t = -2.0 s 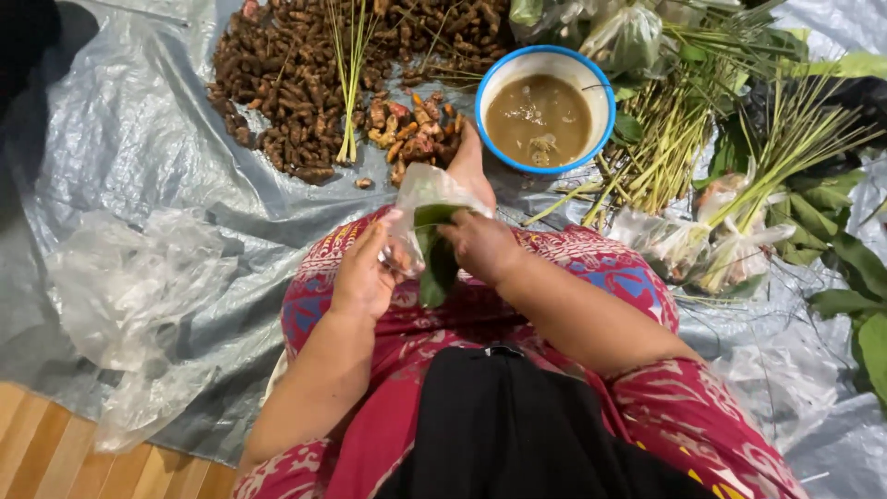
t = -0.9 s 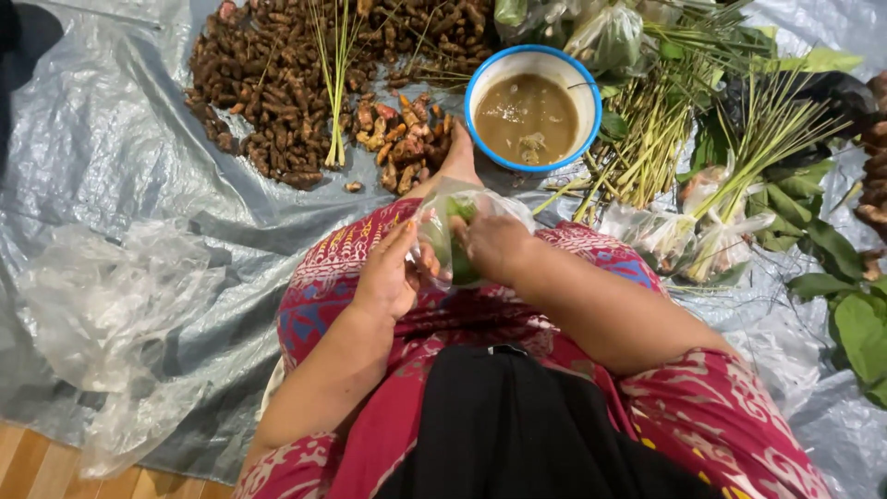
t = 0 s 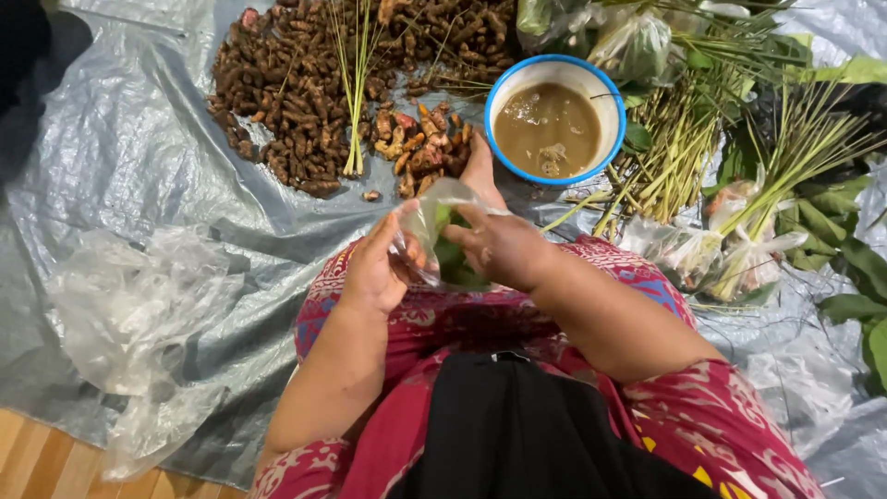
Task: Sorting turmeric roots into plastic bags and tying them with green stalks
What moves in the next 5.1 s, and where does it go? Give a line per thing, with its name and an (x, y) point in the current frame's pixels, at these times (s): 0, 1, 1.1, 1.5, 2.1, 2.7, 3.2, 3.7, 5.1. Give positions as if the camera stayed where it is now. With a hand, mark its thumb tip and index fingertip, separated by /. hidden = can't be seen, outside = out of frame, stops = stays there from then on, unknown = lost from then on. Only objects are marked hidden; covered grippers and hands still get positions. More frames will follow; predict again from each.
clear plastic bag: (441, 236) (349, 134) (340, 141) (378, 134) (370, 145) (332, 142) (357, 146) (324, 141) (351, 148)
folded green leaf: (452, 247) (346, 130) (341, 130) (381, 135) (376, 139) (320, 144) (350, 149) (315, 152) (341, 163)
pale knobby root piece: hidden hidden hidden hidden hidden (396, 141) (396, 141) (396, 141) (354, 174)
small handful of brown roots: hidden hidden hidden (440, 134) (398, 158) (387, 152) (378, 147) (322, 141) hidden
left hand: (394, 214)/(413, 201) (305, 135)/(316, 134) (309, 129)/(322, 131) (337, 131)/(342, 123) (356, 135)/(368, 127) (299, 136)/(306, 127) (298, 135)/(301, 125) (277, 134)/(273, 119) (309, 144)/(307, 131)
right hand: (471, 249)/(450, 233) (451, 164)/(447, 152) (439, 163)/(436, 145) (431, 144)/(435, 126) (397, 175)/(404, 136) (459, 120)/(451, 115) (444, 143)/(447, 132) (422, 149)/(418, 154) (429, 109)/(424, 105)

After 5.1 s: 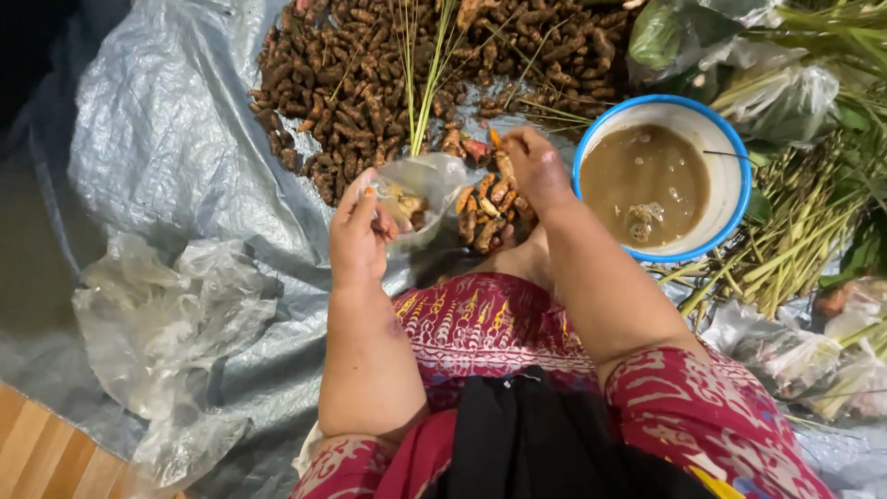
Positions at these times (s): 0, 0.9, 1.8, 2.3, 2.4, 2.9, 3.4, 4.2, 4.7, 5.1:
clear plastic bag: (413, 198) (404, 198) (415, 206) (345, 182) (324, 173) (341, 173) (411, 217) (603, 412) (600, 447) outside
folded green leaf: (399, 215) (390, 216) hidden hidden hidden hidden (336, 253) (455, 342) (537, 404) (574, 438)
bunch of green lemongrass stalks: (421, 94) (421, 94) (421, 94) (421, 94) (421, 94) (401, 83) (532, 151) outside outside outside
orange turmeric piece: hidden (498, 147) (455, 179) (364, 185) (341, 175) (364, 172) (427, 221) (548, 363) (630, 460) hidden
pale knobby root piece: (406, 205) (392, 202) (411, 212) (344, 193) (325, 184) (351, 186) hidden hidden hidden hidden
left hand: (367, 193)/(364, 172) (354, 194)/(342, 172) (378, 194)/(375, 170) (301, 198)/(284, 179) (291, 199)/(269, 182) (292, 192)/(274, 174) (382, 215)/(365, 181) (629, 370)/(620, 379) (623, 389)/(621, 396) (684, 460)/(642, 452)
right hand: (506, 152)/(500, 145) (496, 166)/(501, 145) (454, 197)/(452, 180) (447, 167)/(446, 163) (430, 170)/(430, 163) (415, 163)/(414, 160) (522, 205)/(528, 174) (627, 423)/(621, 384) (687, 452)/(657, 436) (648, 477)/(640, 451)

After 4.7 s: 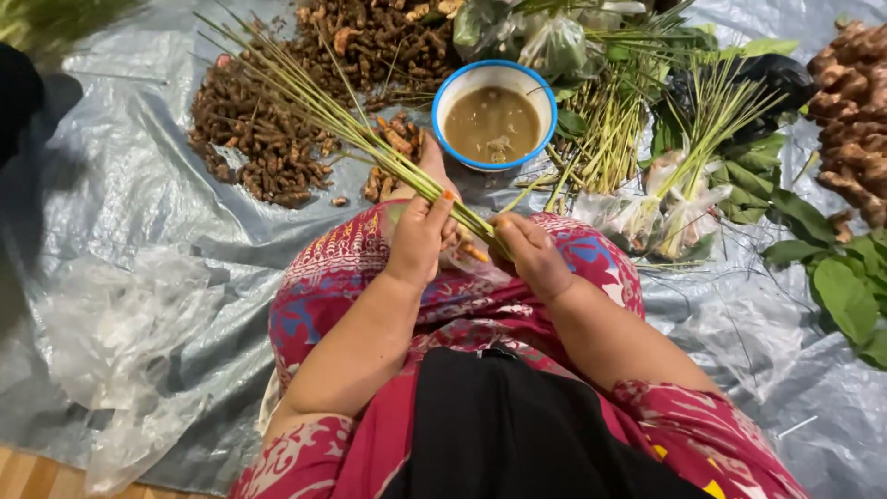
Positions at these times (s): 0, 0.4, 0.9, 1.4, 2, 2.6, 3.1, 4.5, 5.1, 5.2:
clear plastic bag: (450, 247) (488, 274) (456, 261) (412, 262) (449, 258) (459, 255) (444, 266) (433, 271) (423, 274) (421, 273)
folded green leaf: (395, 222) (420, 232) (408, 252) (397, 270) hidden hidden hidden hidden hidden hidden
bunch of green lemongrass stalks: (399, 164) (456, 170) (526, 201) (478, 238) (433, 203) (436, 203) (441, 217) (476, 241) (474, 230) (469, 226)
left hand: (448, 193)/(451, 202) (492, 220)/(476, 238) (437, 240)/(434, 201) (371, 271)/(361, 267) (408, 287)/(404, 286) (443, 295)/(439, 291) (434, 277)/(425, 270) (429, 295)/(423, 288) (423, 310)/(420, 304) (425, 311)/(422, 305)
right hand: (501, 224)/(485, 226) (483, 251)/(479, 243) (457, 253)/(462, 239) (407, 258)/(388, 252) (409, 257)/(420, 253) (422, 267)/(429, 265) (458, 272)/(459, 260) (491, 225)/(494, 237) (493, 214)/(479, 221) (486, 207)/(477, 224)

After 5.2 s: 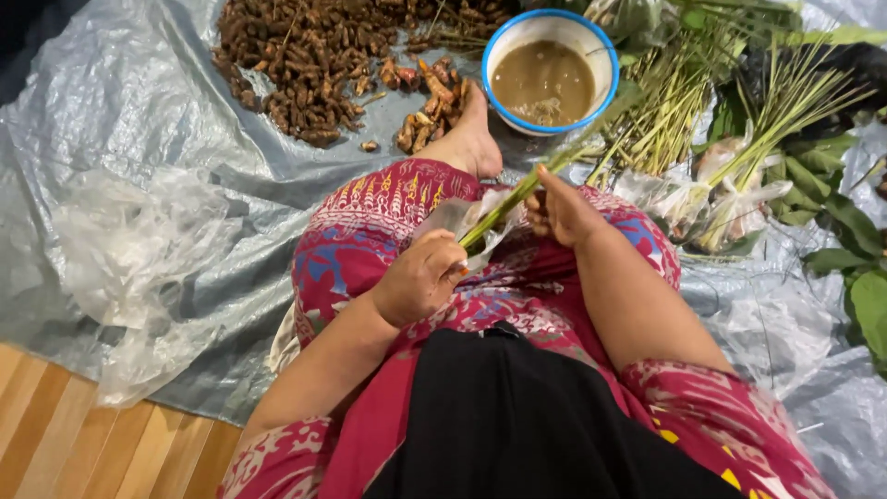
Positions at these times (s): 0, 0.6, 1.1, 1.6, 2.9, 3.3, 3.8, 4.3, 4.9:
clear plastic bag: (468, 229) (460, 241) (440, 255) (437, 253) (422, 285) (414, 289) (423, 262) (449, 283) (455, 279)
folded green leaf: hidden (464, 265) (442, 272) hidden hidden (416, 310) hidden hidden hidden
bunch of green lemongrass stalks: (534, 183) (508, 181) (502, 230) (474, 195) (376, 179) (412, 166) (505, 187) (487, 161) (527, 169)
left hand: (467, 268)/(466, 262) (451, 299)/(447, 293) (418, 297)/(414, 288) (410, 276)/(402, 270) (419, 289)/(419, 282) (399, 264)/(398, 255) (440, 285)/(444, 253) (440, 247)/(449, 226) (463, 235)/(448, 231)
right hand: (538, 169)/(523, 187) (496, 199)/(503, 211) (447, 242)/(456, 244) (439, 231)/(440, 232) (427, 261)/(403, 239) (431, 267)/(403, 271) (418, 319)/(388, 316) (467, 247)/(457, 224) (485, 241)/(481, 229)

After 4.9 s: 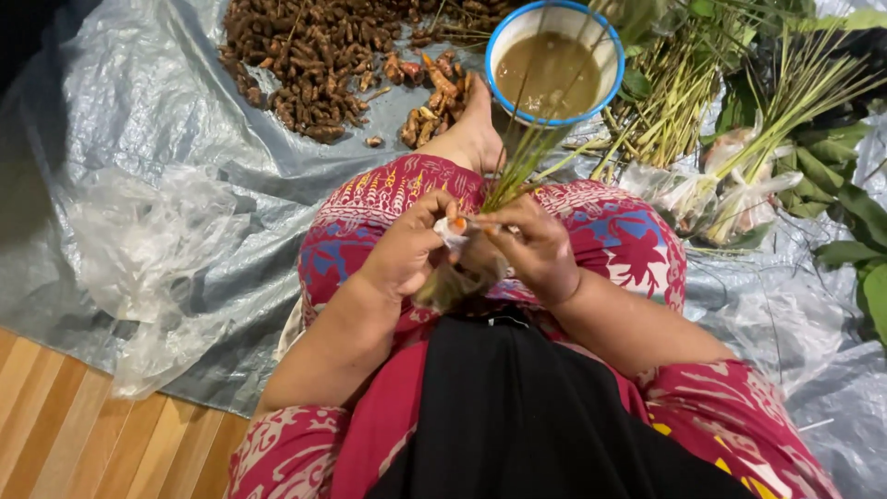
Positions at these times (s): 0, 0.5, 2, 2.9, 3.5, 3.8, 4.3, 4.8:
clear plastic bag: (457, 270) (448, 273) (482, 249) (475, 230) (495, 212) (481, 207) (536, 135) outside
folded green leaf: hidden hidden hidden (470, 247) (497, 204) (510, 183) (531, 150) outside
bunch of green lemongrass stalks: (529, 159) (497, 149) (533, 159) (579, 193) (500, 167) (512, 110) (641, 36) outside
left hand: (465, 226)/(450, 222) (455, 243)/(434, 231) (459, 266)/(464, 263) (425, 268)/(424, 272) (479, 210)/(481, 208) (501, 181)/(500, 181) (515, 108)/(521, 91) (458, 114)/(462, 109)
right hand: (487, 232)/(483, 220) (466, 256)/(456, 238) (519, 198)/(517, 211) (536, 185)/(542, 188) (490, 181)/(488, 176) (493, 216)/(505, 178) (529, 146)/(542, 154) outside

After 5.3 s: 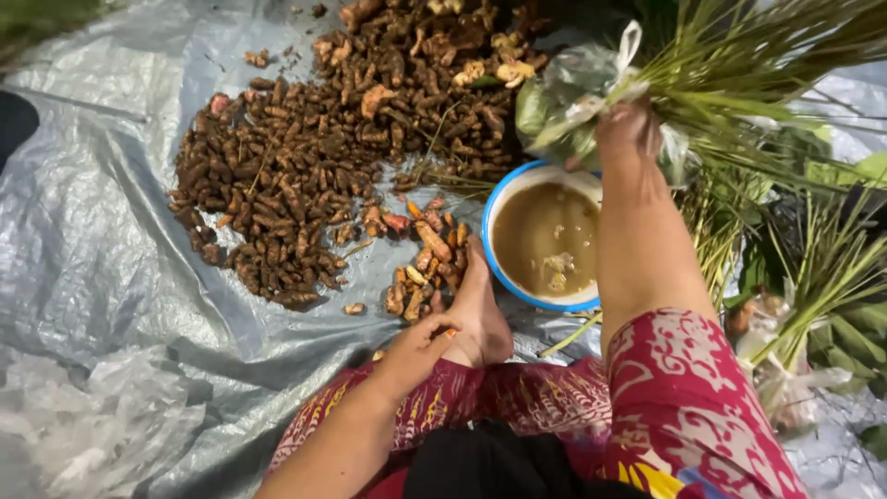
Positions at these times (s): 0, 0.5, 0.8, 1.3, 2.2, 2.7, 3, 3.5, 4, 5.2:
bunch of green lemongrass stalks: (700, 80) (679, 74) (677, 74) (685, 72) (706, 119) stops
handful of loose green stalks: hidden hidden hidden hidden (690, 277) (690, 277) (690, 277) (690, 277) (690, 277) (673, 249)
left hand: (452, 333)/(462, 323) (448, 319)/(460, 314) (454, 324)/(464, 321) (450, 329)/(461, 321) (454, 339)/(459, 330) (301, 431)/(301, 430) (271, 478)/(272, 469) (314, 397)/(298, 385) (435, 341)/(427, 319) (438, 313)/(431, 292)
right hand: (604, 94)/(615, 108) (603, 110)/(613, 115) (581, 156)/(587, 134) (579, 148)/(587, 121) (661, 357)/(661, 352) (687, 369)/(684, 365) (723, 386)/(716, 378) (733, 372)/(727, 362) (713, 329)/(713, 320) (666, 302)/(672, 284)

